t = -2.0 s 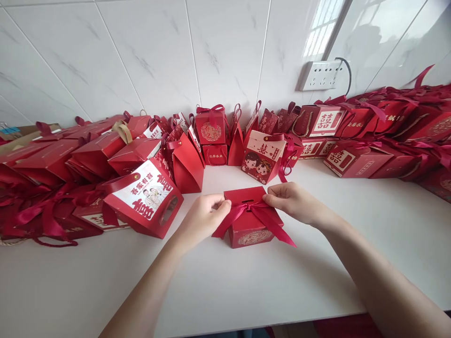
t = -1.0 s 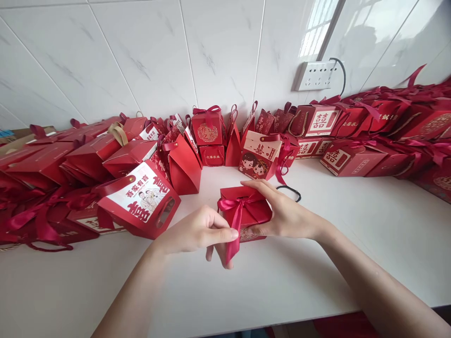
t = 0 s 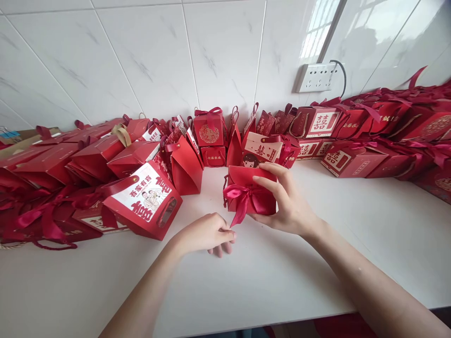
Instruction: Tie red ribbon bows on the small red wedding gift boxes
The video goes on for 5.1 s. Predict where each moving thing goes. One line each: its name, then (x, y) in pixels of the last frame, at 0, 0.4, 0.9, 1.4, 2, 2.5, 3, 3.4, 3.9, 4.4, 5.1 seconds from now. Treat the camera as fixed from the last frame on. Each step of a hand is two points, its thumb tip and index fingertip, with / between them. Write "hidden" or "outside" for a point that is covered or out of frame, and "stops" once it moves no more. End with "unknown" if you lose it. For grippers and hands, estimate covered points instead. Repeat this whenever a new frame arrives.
small red gift box with satin ribbon: (251, 192) (252, 190) (248, 195) (245, 201) (242, 204) (243, 203) (243, 203) (243, 202) (243, 202) (248, 195) (245, 199)
left hand: (238, 234)/(229, 249) (210, 185)/(212, 200) (229, 201)/(220, 208) (225, 198)/(224, 196) (232, 205)/(230, 207) (231, 208)/(235, 204) (231, 203)/(226, 212) (230, 202)/(227, 208) (226, 200)/(223, 204) (223, 195)/(219, 199) (220, 198)/(213, 212)
right hand: (249, 206)/(251, 178) (251, 210)/(255, 186) (245, 213)/(248, 185) (243, 219)/(244, 189) (242, 221)/(240, 195) (244, 219)/(240, 193) (242, 220)/(239, 194) (242, 219)/(240, 192) (242, 219)/(240, 192) (245, 212)/(247, 185) (243, 216)/(244, 188)

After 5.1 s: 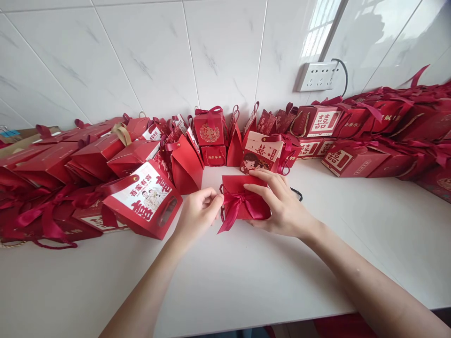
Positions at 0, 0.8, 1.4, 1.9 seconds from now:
left hand: (221, 198)/(213, 212) (233, 202)/(226, 212) (242, 220)/(243, 227) (220, 198)/(212, 206)

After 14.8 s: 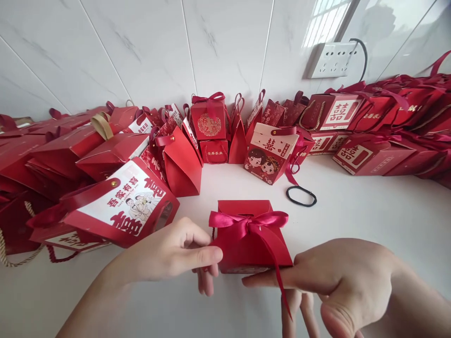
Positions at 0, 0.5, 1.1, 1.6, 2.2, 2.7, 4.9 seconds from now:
small red gift box with satin ribbon: (250, 237) (251, 241) (248, 238) (249, 241) (253, 243) (254, 245) (248, 257)
left hand: (226, 260)/(214, 287) (227, 257)/(216, 281) (229, 255)/(205, 270) (233, 256)/(229, 273) (196, 234)/(169, 247) (82, 170)/(107, 235) (220, 260)/(203, 271)
right hand: outside/(245, 283) (344, 309)/(251, 306) (279, 235)/(278, 282) (265, 272)/(298, 286) (315, 213)/(362, 236) (398, 162)/(411, 207) (277, 229)/(294, 242)

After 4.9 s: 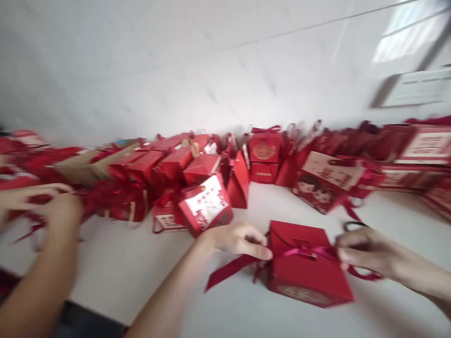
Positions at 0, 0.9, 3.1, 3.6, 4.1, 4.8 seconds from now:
small red gift box with satin ribbon: (307, 265) (309, 264) (312, 280) (312, 280) (312, 280) (329, 337)
left hand: (278, 260)/(259, 266) (274, 253)/(246, 261) unknown
right hand: (338, 251)/(359, 276) (342, 260)/(360, 279) (156, 296)/(134, 261) (147, 337)/(121, 284) (430, 319)/(385, 300) (380, 310)/outside

